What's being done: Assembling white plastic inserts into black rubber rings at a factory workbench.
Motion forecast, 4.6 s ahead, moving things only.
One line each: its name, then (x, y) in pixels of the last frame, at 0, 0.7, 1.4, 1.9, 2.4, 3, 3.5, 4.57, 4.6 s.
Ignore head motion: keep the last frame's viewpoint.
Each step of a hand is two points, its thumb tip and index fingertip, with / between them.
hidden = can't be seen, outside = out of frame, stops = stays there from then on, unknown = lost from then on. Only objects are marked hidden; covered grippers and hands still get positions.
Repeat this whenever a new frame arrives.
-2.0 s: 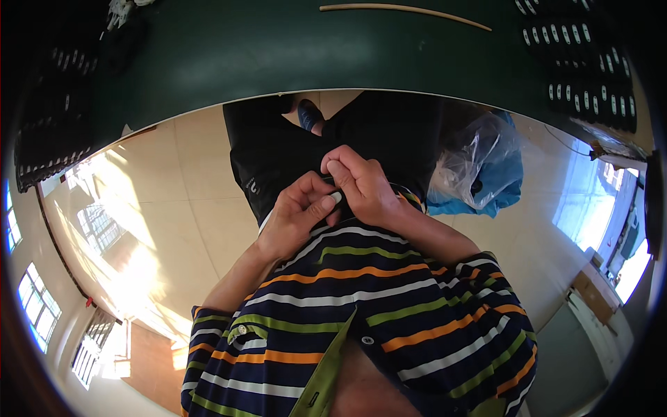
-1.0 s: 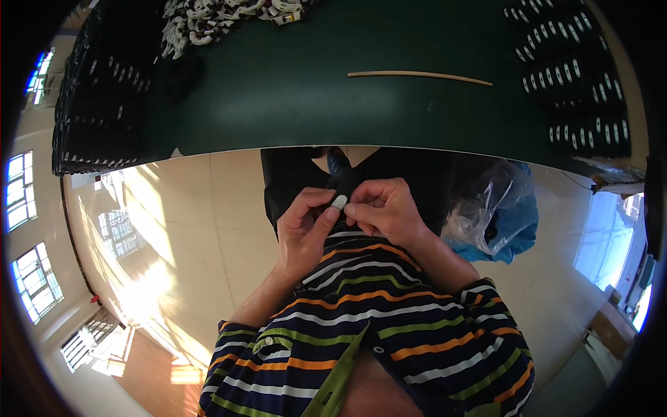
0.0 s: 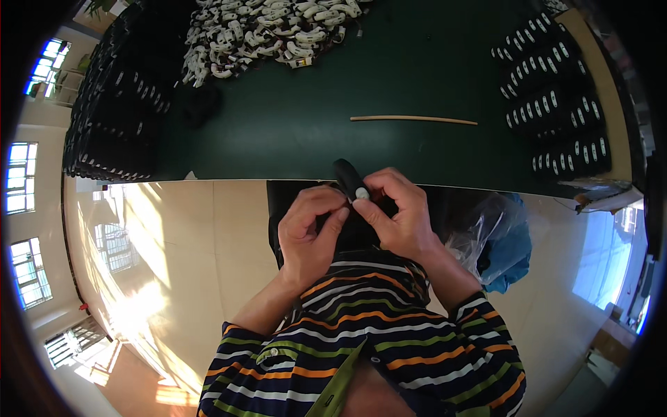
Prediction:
black rubber ring with white insert: (351, 182) (357, 166) (368, 158) (368, 165) (363, 160) (368, 158) (374, 166) (359, 170) (359, 171)
left hand: (341, 211)/(337, 193) (358, 174)/(354, 152) (345, 115)/(365, 93) (350, 121)/(365, 101) (326, 111)/(350, 97) (348, 126)/(362, 136) (359, 136)/(367, 129) (350, 113)/(357, 92) (351, 115)/(356, 91)
right hand: (356, 205)/(364, 190) (359, 122)/(357, 136) (364, 128)/(364, 133) (362, 137)/(365, 138) (361, 116)/(351, 129) (369, 123)/(362, 132) (367, 131)/(363, 130) (356, 136)/(347, 134) (356, 137)/(348, 135)

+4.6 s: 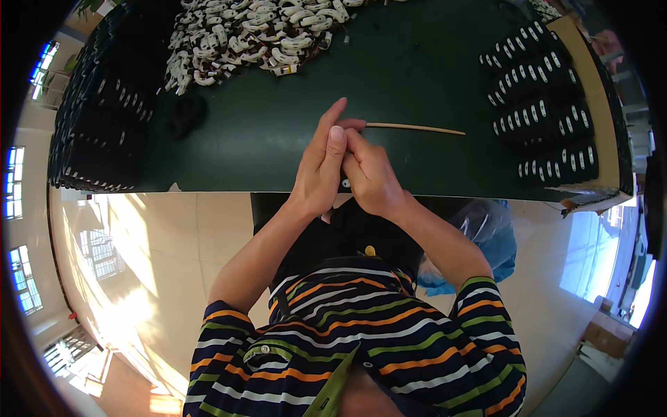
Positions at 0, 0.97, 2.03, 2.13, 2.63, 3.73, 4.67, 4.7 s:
black rubber ring with white insert: (345, 182) (337, 180) (377, 159) (470, 132) (555, 121) hidden hidden hidden
black rubber ring: (187, 114) (187, 114) (187, 114) (187, 114) (187, 114) (176, 125) (358, 159) (358, 158)
left hand: (337, 127)/(342, 101) (318, 156)/(325, 135) (329, 167)/(328, 151) (317, 164)/(317, 154) (319, 165)/(319, 160) (190, 134)/(181, 116) (348, 185)/(350, 164) (349, 185)/(351, 166)
right hand: (341, 148)/(333, 146) (343, 141)/(335, 140) (383, 173)/(386, 152) (458, 139)/(470, 123) (550, 117)/(559, 110) (410, 155)/(408, 151) (357, 153)/(350, 147) (357, 154)/(349, 148)

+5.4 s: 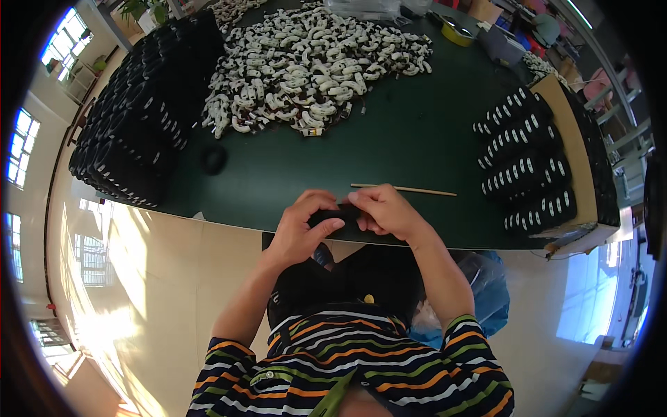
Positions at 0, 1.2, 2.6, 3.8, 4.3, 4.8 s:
black rubber ring: (333, 217) (309, 200) (314, 200) (328, 209) stops
curved white insert with wires: hidden (321, 138) (379, 181) (352, 206) (359, 210) (356, 211)
left hand: (338, 221)/(333, 209) (325, 200)/(323, 191) (323, 199)/(320, 192) (337, 215)/(334, 199) stops
right hand: (351, 204)/(344, 209) (334, 139)/(331, 135) (381, 177)/(375, 168) (357, 208)/(349, 197) (355, 202)/(349, 191) (352, 199)/(347, 192)

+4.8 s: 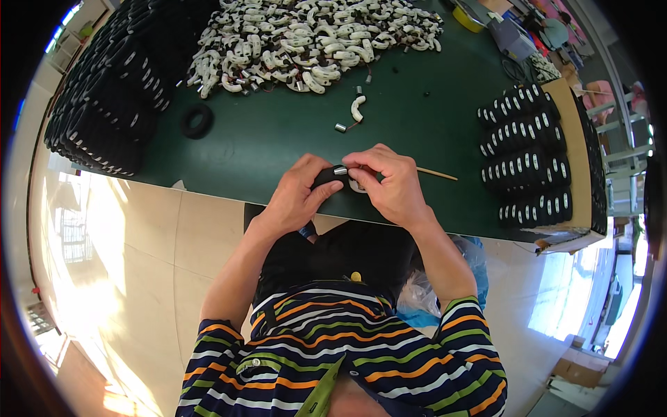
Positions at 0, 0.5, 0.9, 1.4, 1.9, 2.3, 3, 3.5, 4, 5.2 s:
black rubber ring: (329, 178) (330, 180) (331, 181) (320, 191) (311, 268) (308, 281) (311, 313) (312, 312) stops
wooden stick: (406, 166) (406, 166) (406, 166) (406, 167) (378, 261) (374, 273) (364, 309) (363, 309) (369, 305) (366, 298)
curved white insert with wires: (356, 186) (357, 186) (358, 186) (360, 185) (327, 232) (327, 265) (318, 294) (318, 293) (331, 300) (328, 295)
left hand: (337, 184)/(330, 171) (337, 185)/(331, 172) (336, 186)/(333, 172) (331, 198)/(331, 189) (325, 273)/(328, 270) (323, 286)/(323, 280) (310, 321)/(314, 311) (313, 320)/(315, 311) (313, 321)/(313, 313) (315, 316)/(308, 310)
right hand: (352, 173)/(348, 164) (348, 172)/(347, 166) (342, 174)/(340, 165) (394, 168)/(396, 158) (369, 260)/(366, 251) (357, 280)/(355, 271) (340, 317)/(351, 316) (338, 316)/(349, 315) (337, 317)/(346, 313) (329, 314)/(337, 309)

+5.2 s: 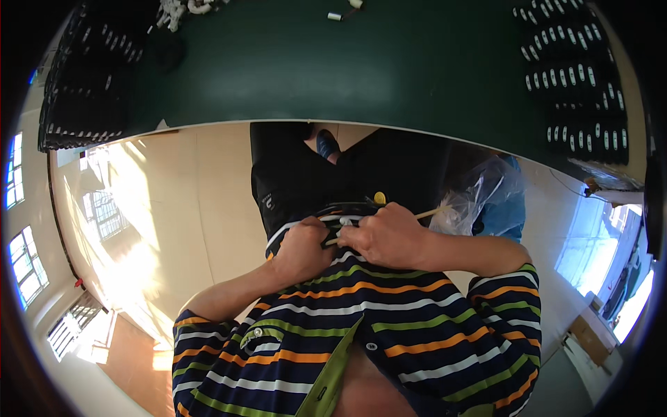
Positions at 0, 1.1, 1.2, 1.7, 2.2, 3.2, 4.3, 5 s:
black rubber ring: (331, 238) (294, 70) (299, 74) (300, 78) (303, 81) (311, 99) (317, 117) (322, 183)
wooden stick: (388, 226) (445, 56) (449, 58) (448, 58) (448, 58) (448, 58) (448, 58) (449, 75)
curved white insert with wires: (346, 221) (339, 54) (347, 57) (345, 71) (344, 86) (351, 107) (349, 123) (332, 154)
left hand: (332, 247)/(324, 240) (317, 79)/(294, 73) (323, 88)/(301, 78) (291, 69)/(288, 48) (293, 72)/(289, 56) (310, 88)/(304, 72) (309, 102)/(310, 94) (321, 185)/(318, 170)
right hand: (344, 246)/(354, 240) (423, 52)/(420, 43) (405, 54)/(401, 46) (316, 44)/(315, 34) (337, 72)/(337, 64) (345, 92)/(342, 80) (337, 104)/(337, 96) (416, 66)/(418, 57)

